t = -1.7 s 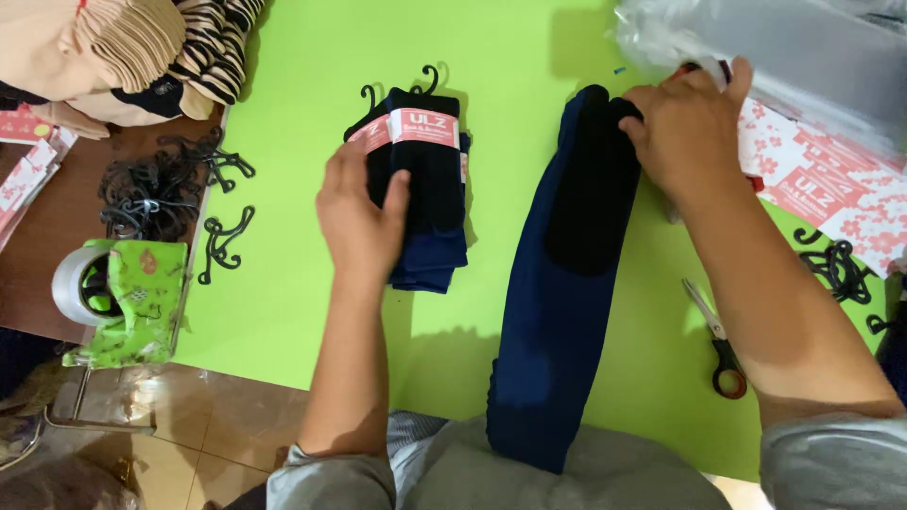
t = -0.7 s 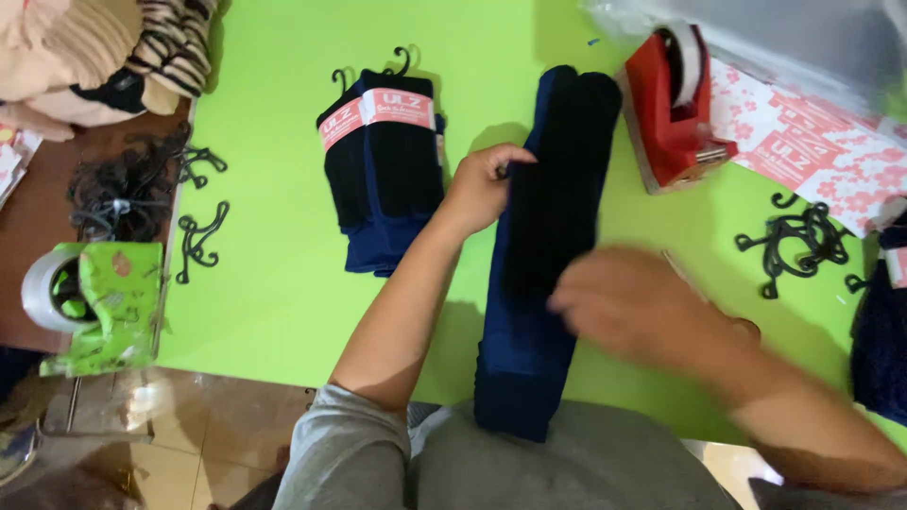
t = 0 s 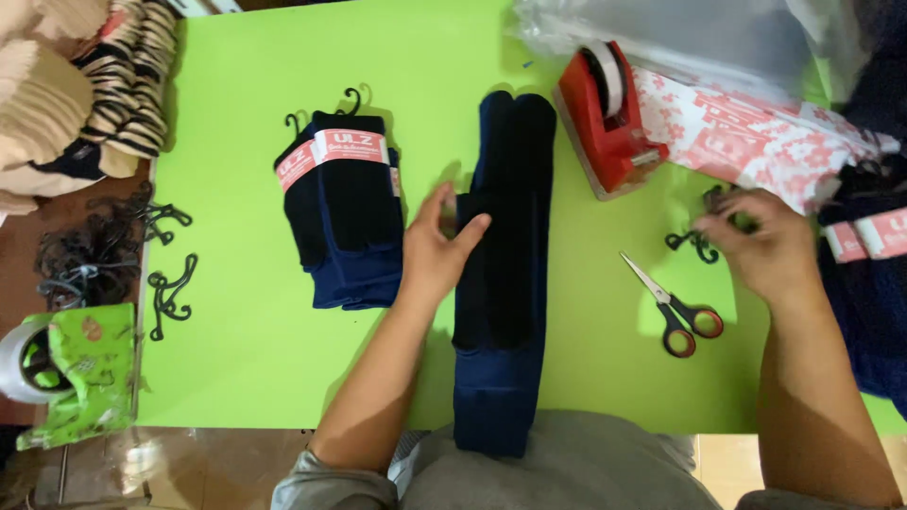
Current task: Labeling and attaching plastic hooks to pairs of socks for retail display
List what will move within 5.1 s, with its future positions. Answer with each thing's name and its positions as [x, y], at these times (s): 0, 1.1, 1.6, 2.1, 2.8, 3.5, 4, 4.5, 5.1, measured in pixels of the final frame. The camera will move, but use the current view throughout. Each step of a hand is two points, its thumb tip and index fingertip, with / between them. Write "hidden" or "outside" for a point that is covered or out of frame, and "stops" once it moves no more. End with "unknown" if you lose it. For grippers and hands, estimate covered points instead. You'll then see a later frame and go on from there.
navy and black sock pair: [496, 272] [505, 265] [503, 270] [503, 270] [505, 258] [513, 223] [512, 220] stops
black plastic hook: [726, 221] [517, 172] [517, 172] [517, 172] [517, 257] [518, 330] stops
pink and white paper label: hidden [700, 126] [739, 137] [509, 230] [514, 210] [514, 272] stops
left hand: [483, 217]/[459, 187] [485, 223]/[468, 192] [458, 218]/[447, 186] [470, 237]/[465, 209] [491, 223]/[482, 198] [496, 295]/[501, 260] [502, 294]/[512, 266] stops
right hand: [696, 221]/[713, 223] [683, 144]/[717, 109] [746, 98]/[759, 66] [561, 239]/[555, 215] [546, 212]/[550, 176] [543, 270]/[531, 254] [558, 244]/[549, 219] [657, 184]/[653, 177] [558, 260]/[541, 206]

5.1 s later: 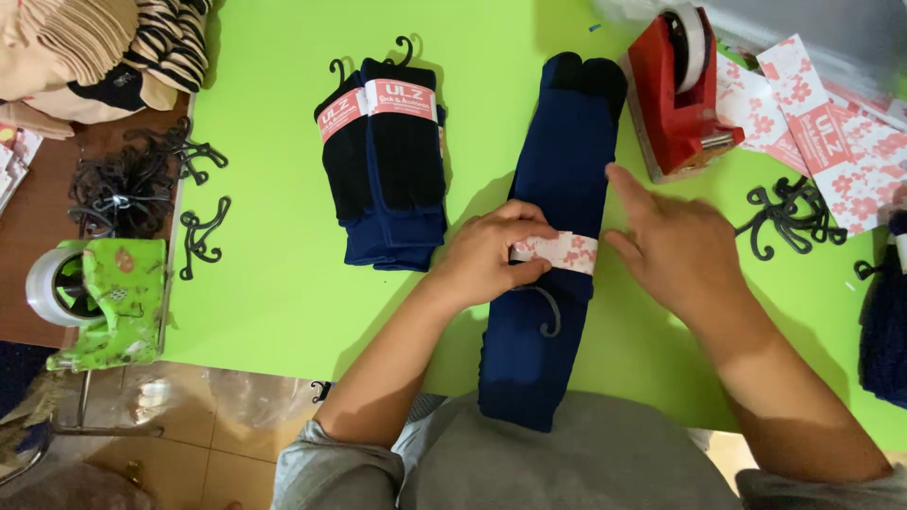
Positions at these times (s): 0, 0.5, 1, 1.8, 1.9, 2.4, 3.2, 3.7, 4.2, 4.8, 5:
navy and black sock pair: [564, 191] [436, 143] [382, 151] stops
navy and black sock pair: hidden [548, 240] [554, 234] [548, 249] [543, 248] [541, 248] [549, 238] [545, 239] [545, 239] [553, 228] [590, 172]
black plastic hook: [547, 307] [472, 178] [388, 35] stops
black plastic hook: hidden hidden hidden hidden hidden [771, 166] [567, 144] [567, 144] [567, 144] [582, 135] [641, 238]
pink and white paper label: [558, 252] [441, 89] [377, 87] stops
pink and white paper label: hidden hidden hidden hidden hidden hidden [790, 107] [830, 127] [555, 197] [559, 195] [573, 136]
left hand: [547, 267]/[555, 239] [413, 150]/[406, 116] [486, 177]/[462, 132] [561, 243]/[576, 192] [560, 251]/[571, 204] [545, 186]/[525, 192] [532, 194]/[514, 163] [509, 196]/[507, 166] [479, 195]/[480, 168] [534, 198]/[530, 177] [520, 178]/[534, 146]
right hand: [606, 243]/[595, 185] [608, 80]/[590, 51] [615, 66]/[606, 60] [655, 287]/[644, 272] [746, 240]/[755, 228] [756, 176]/[768, 176] [784, 91]/[805, 91] [852, 102]/[839, 98] [612, 201]/[615, 188] [592, 199]/[603, 162] [642, 183]/[648, 180]

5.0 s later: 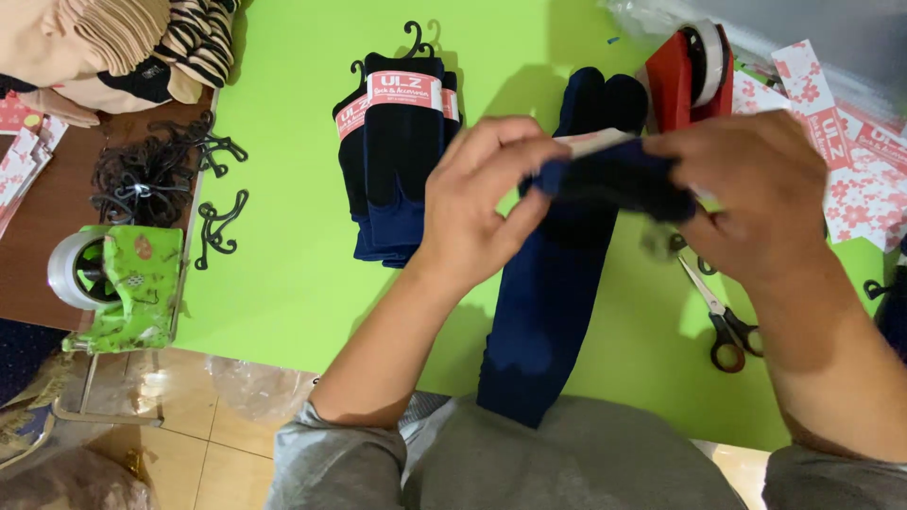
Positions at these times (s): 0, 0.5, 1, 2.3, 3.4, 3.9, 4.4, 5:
navy and black sock pair: [609, 177] [577, 192] [578, 190] [575, 191] [465, 113] stops
navy and black sock pair: hidden hidden hidden hidden [568, 237] [554, 241] stops
black plastic hook: [656, 244] [560, 303] [558, 301] [559, 302] [465, 28] stops
black plastic hook: [710, 239] [710, 239] [710, 239] [710, 239] [710, 239] [710, 239] [687, 198] [659, 149]
pink and white paper label: [592, 142] [564, 246] [570, 250] [568, 249] [466, 73] stops
left hand: [539, 181]/[554, 150] [543, 267]/[551, 240] [557, 266]/[569, 239] [553, 256]/[564, 231] [573, 185]/[520, 106] [539, 170]/[549, 150] [582, 248]/[596, 205] [563, 186]/[537, 160]
right hand: [658, 190]/[665, 188] [603, 247]/[594, 236] [613, 234]/[614, 204] [610, 248]/[605, 192] [644, 60]/[639, 38] [565, 318]/[542, 298] [684, 216]/[683, 216] [652, 160]/[647, 158]

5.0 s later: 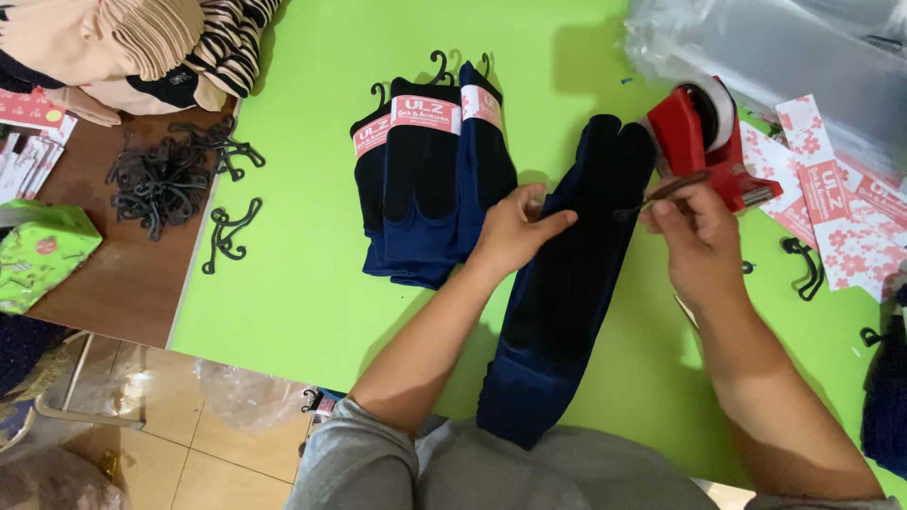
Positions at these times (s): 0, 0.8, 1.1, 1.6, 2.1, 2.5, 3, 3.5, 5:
navy and black sock pair: [560, 276] [560, 284] [566, 274] [567, 285] [573, 272] [634, 227] [592, 230] stops
black plastic hook: [666, 191] [611, 191] [611, 191] [611, 191] [611, 191] [663, 307] [581, 335] [572, 338] [597, 337]
pink and white paper label: hidden [807, 159] [813, 176] [584, 235] [590, 237] [626, 192] [568, 276] [577, 280] [582, 264]
left hand: [572, 219]/[547, 193] [562, 243]/[548, 209] [554, 242]/[544, 210] [530, 216]/[529, 190] [560, 244]/[548, 235] [562, 221]/[603, 196] [557, 298]/[563, 277] [567, 296]/[582, 270] [538, 248]/[569, 237]
right hand: [659, 202]/[654, 199] [799, 154]/[816, 141] [829, 156]/[840, 158] [639, 250]/[638, 231] [612, 246]/[634, 209] [695, 250]/[683, 241] [613, 289]/[597, 275] [584, 300]/[593, 272] [632, 279]/[599, 259]

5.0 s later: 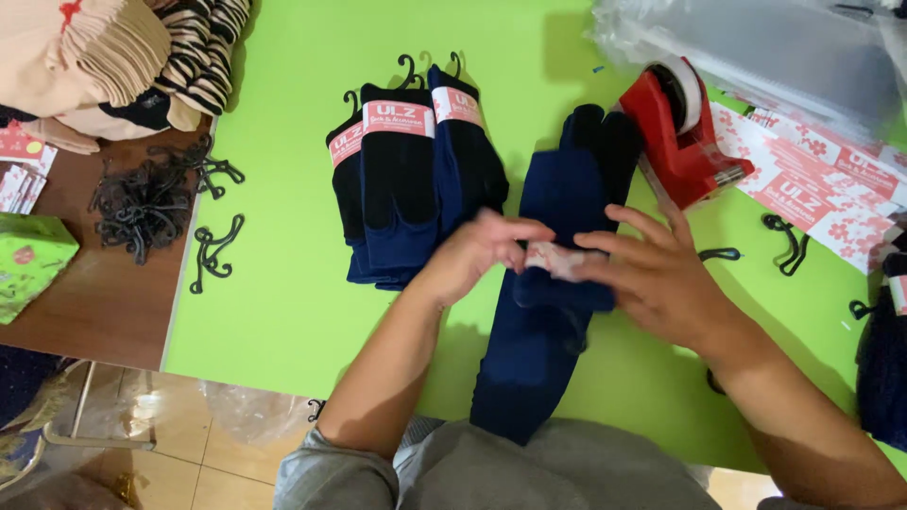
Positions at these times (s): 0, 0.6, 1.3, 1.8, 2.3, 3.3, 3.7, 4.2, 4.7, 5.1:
navy and black sock pair: [564, 224] [412, 156] stops
navy and black sock pair: hidden [557, 265] [575, 266] [564, 280] [562, 284] [568, 286] [556, 274] [564, 272] [564, 272] [556, 280]
black plastic hook: [577, 334] [405, 52] stops
black plastic hook: [720, 254] [720, 254] [720, 254] [698, 273] [596, 299] [581, 220] [576, 192] stops
pink and white paper label: [560, 261] [401, 105] stops
pink and white paper label: hidden hidden hidden hidden hidden hidden [783, 154] [795, 173] [571, 280] [559, 242]
left hand: [515, 247]/[548, 233] [523, 241]/[506, 187] [559, 201]/[564, 196] [543, 228]/[525, 234] [531, 331]/[518, 343] [597, 244]/[584, 224] [553, 232]/[543, 188] [543, 239]/[547, 215] [567, 290]/[564, 252] [511, 247]/[524, 240]
right hand: [611, 272]/[576, 254] [619, 143]/[616, 133] [582, 334]/[572, 333] [713, 272]/[709, 250] [592, 340]/[578, 305] [607, 223]/[596, 212] [756, 168]/[791, 147] [810, 151]/[799, 121] [592, 277]/[587, 272] [600, 247]/[593, 237]

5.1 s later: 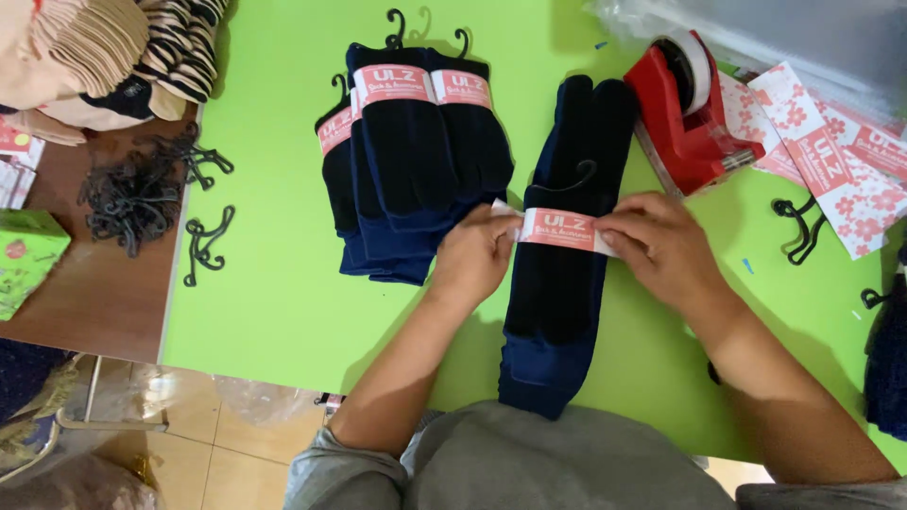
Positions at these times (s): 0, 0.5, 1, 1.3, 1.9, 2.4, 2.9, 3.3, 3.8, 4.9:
navy and black sock pair: [557, 269] [569, 252] [575, 216] [581, 212] [577, 214] [576, 218] [576, 217] [457, 188] [374, 159] [374, 159]
navy and black sock pair: hidden hidden hidden hidden hidden hidden hidden [566, 246] [570, 240] [559, 268]
black plastic hook: [577, 177] [604, 162] [558, 324] [564, 323] [565, 327] [565, 331] [565, 326] [482, 196] [382, 38] [382, 38]
pink and white paper label: [561, 228] [573, 215] [571, 268] [569, 263] [575, 270] [578, 274] [575, 268] [461, 132] [374, 100] [374, 100]
left hand: [511, 234]/[525, 226] [550, 225]/[547, 200] [520, 284]/[542, 279] [543, 284]/[553, 250] [559, 290]/[571, 258] [558, 288]/[574, 257] [556, 279]/[571, 250] [446, 185]/[434, 143] [521, 218]/[489, 161] [560, 260]/[571, 239]
right hand: [604, 233]/[597, 222] [619, 217]/[621, 185] [641, 292]/[629, 281] [581, 277]/[572, 247] [725, 152]/[736, 139] [711, 224]/[697, 218] [625, 283]/[586, 255] [608, 117]/[595, 81] [622, 74]/[618, 65] [794, 232]/[829, 246]

